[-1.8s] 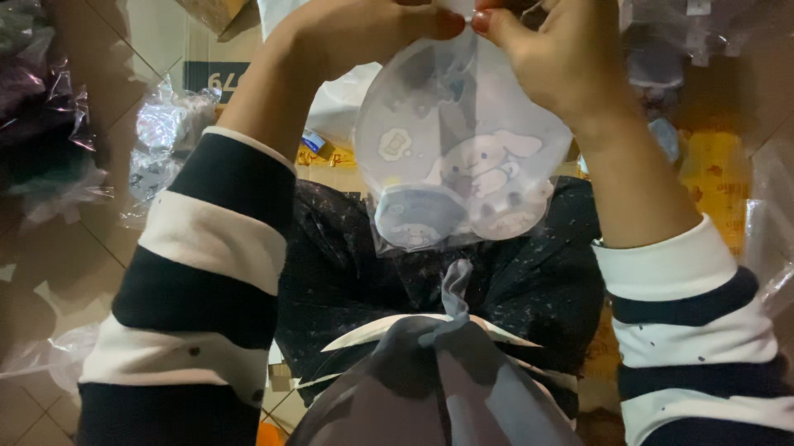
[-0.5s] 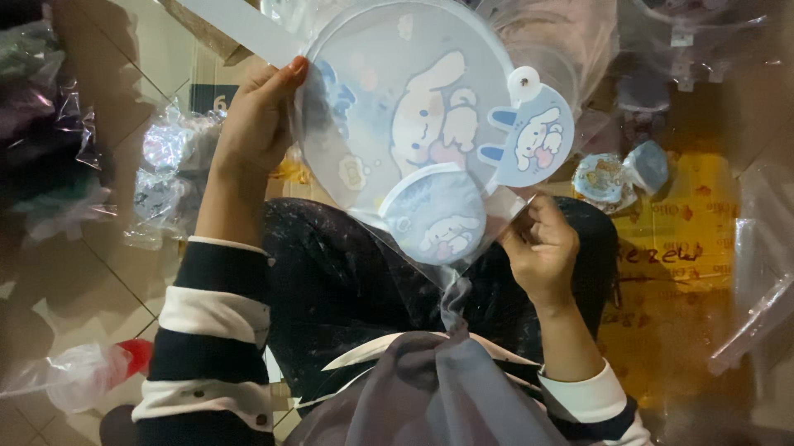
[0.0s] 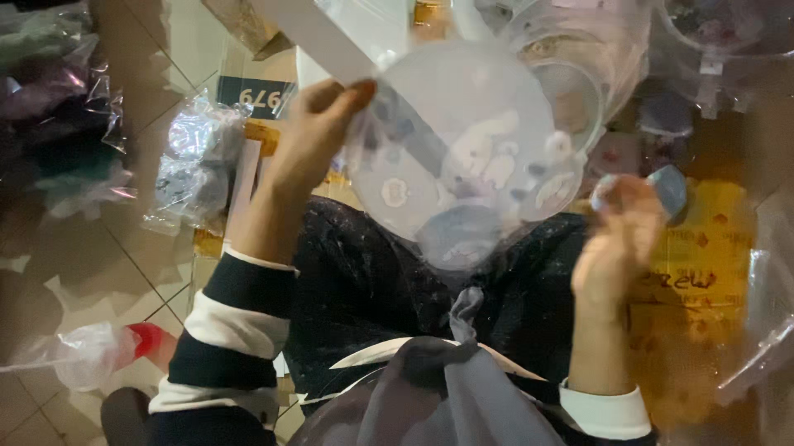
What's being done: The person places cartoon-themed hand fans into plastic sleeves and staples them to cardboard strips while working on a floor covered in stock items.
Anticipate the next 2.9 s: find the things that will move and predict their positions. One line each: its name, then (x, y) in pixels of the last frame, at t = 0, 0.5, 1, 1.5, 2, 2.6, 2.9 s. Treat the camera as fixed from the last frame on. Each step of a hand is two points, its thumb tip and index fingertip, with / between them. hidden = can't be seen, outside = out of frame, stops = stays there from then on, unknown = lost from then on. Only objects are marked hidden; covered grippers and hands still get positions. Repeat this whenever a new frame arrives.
blue puppy fan set in sleeve with white cardboard strip: (453, 149) (470, 222) (475, 217) (481, 218) (482, 215) (478, 222) (476, 214)
left hand: (366, 87)/(381, 90) (475, 164)/(488, 165) (483, 176)/(498, 161) (486, 164)/(473, 164) (486, 165)/(475, 158) (485, 160)/(463, 160) (471, 152)/(440, 154)
right hand: (603, 208)/(639, 184) (493, 162)/(490, 144) (500, 176)/(501, 170) (511, 172)/(514, 168) (508, 150)/(521, 148) (510, 141)/(510, 131) (492, 133)/(511, 131)

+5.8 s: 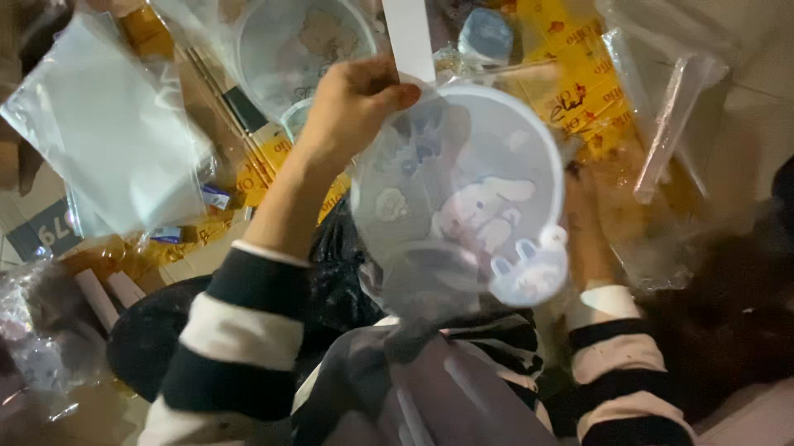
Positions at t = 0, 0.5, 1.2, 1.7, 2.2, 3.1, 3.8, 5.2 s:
blue puppy fan set in sleeve with white cardboard strip: (457, 198) (468, 180) (466, 184) (465, 188) (477, 187) (481, 177) (451, 192) (445, 189)
small metal stapler: hidden (608, 60) (511, 33) (505, 34) (513, 42) hidden (543, 219) (532, 218)
left hand: (412, 93)/(409, 95) (441, 99)/(424, 103) (461, 94)/(459, 81) (468, 95)/(464, 76) (469, 104)/(476, 83) (442, 114)/(437, 116) (391, 119)/(383, 118) (331, 249)/(317, 227)
right hand: (568, 158)/(551, 160) (603, 49)/(584, 56) (499, 20)/(501, 39) (505, 3)/(491, 61) (515, 20)/(496, 59) (551, 132)/(553, 151) (512, 214)/(527, 210) (501, 222)/(512, 201)

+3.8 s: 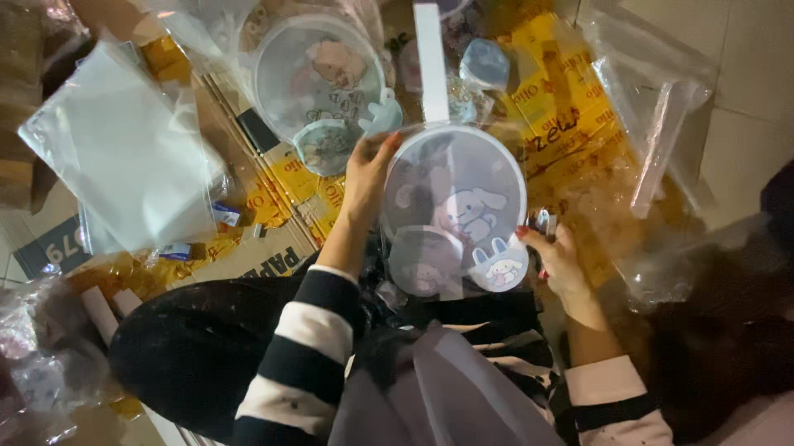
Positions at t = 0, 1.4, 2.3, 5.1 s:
blue puppy fan set in sleeve with white cardboard strip: (454, 204) (447, 203) (438, 184) hidden
small metal stapler: (543, 230) (532, 230) (565, 197) hidden
bundle of shiny gold packets: (22, 124) (22, 124) (22, 124) (125, 171)
left hand: (398, 135)/(389, 135) (337, 262)/(323, 240) (345, 264)/(357, 240) (149, 234)/(150, 228)
right hand: (513, 226)/(527, 222) (502, 234)/(513, 214) (530, 206)/(537, 189) unknown

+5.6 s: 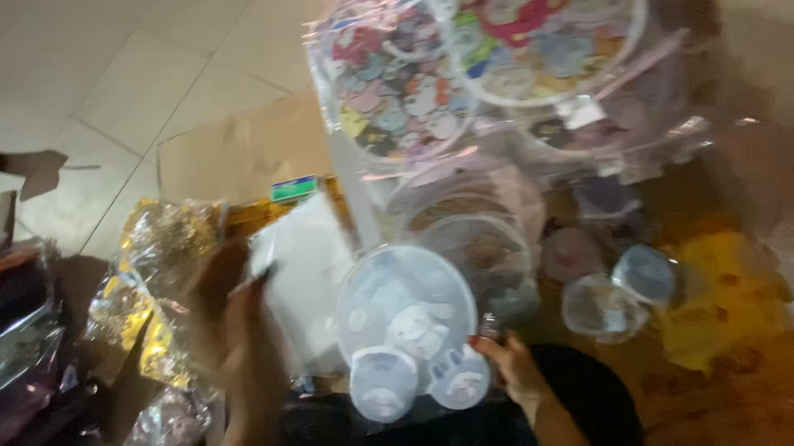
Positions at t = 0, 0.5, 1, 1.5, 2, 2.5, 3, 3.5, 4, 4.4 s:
blue puppy fan set in sleeve with white cardboard strip: (407, 320) (405, 341) (378, 342) (390, 347) (397, 344) (661, 388) (605, 361) (429, 364) (331, 300) (312, 301)
small metal stapler: (490, 328) (455, 351) (468, 364) (485, 370) (499, 370) (581, 421) outside (562, 414) (544, 359) (570, 301)
packaged colorful fans with red bear print: (546, 35) (511, 36) (224, 33) (274, 168) (270, 163) stops
left hand: (250, 290)/(228, 257) (481, 69)/(471, 64) (188, 104)/(177, 90) (244, 203)/(237, 199) (299, 240)/(298, 226) (428, 270)/(401, 248) (424, 273)/(366, 256) (303, 379)/(370, 354) (308, 321)/(290, 311) (266, 298)/(227, 292)
right hand: (474, 342)/(476, 335) (432, 360)/(437, 360) (442, 368)/(455, 379) (465, 387)/(467, 377) (487, 379)/(490, 374) outside outside/(656, 435) (512, 408)/(523, 388) (518, 337)/(517, 329) (543, 304)/(565, 292)

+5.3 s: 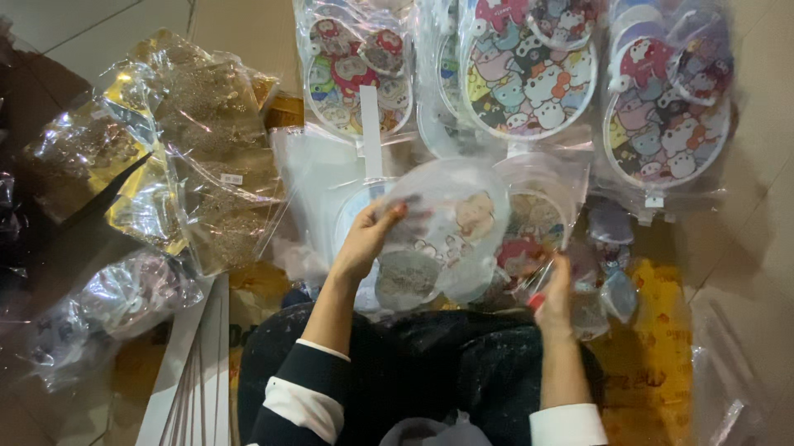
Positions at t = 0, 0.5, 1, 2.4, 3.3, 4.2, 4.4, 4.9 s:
pale blue teddy bear fan set in sleeve: (440, 235) (447, 231) (456, 304) (471, 327) (476, 323) stops
left hand: (414, 209)/(417, 193) (376, 200)/(386, 197) (444, 231)/(451, 218) (457, 237)/(472, 235) (468, 233)/(478, 229) (469, 230)/(479, 228) (467, 231)/(477, 229) (462, 229)/(475, 226)
right hand: (544, 252)/(538, 257) (547, 267)/(540, 258) (537, 258)/(538, 245) (563, 283)/(557, 275) (536, 263)/(532, 249) (529, 254)/(525, 243) stops

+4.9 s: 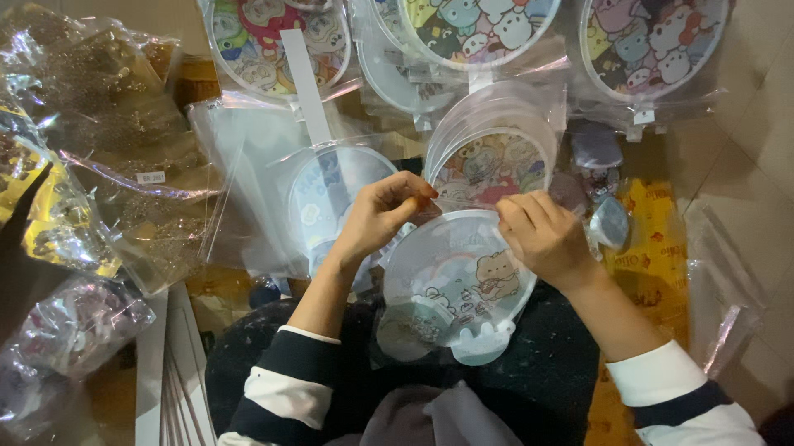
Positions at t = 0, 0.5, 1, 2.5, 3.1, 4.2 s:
pale blue teddy bear fan set in sleeve: (459, 279) (454, 278) (447, 278) (484, 330) (501, 416) (464, 400)
left hand: (424, 197)/(438, 192) (418, 198)/(431, 191) (420, 196)/(432, 188) (507, 284)/(496, 283) (516, 343)/(519, 326) (463, 334)/(464, 324)
right hand: (503, 208)/(502, 206) (504, 209)/(496, 211) (503, 207)/(493, 209) (514, 280)/(521, 275) (596, 357)/(587, 351) (537, 331)/(530, 329)

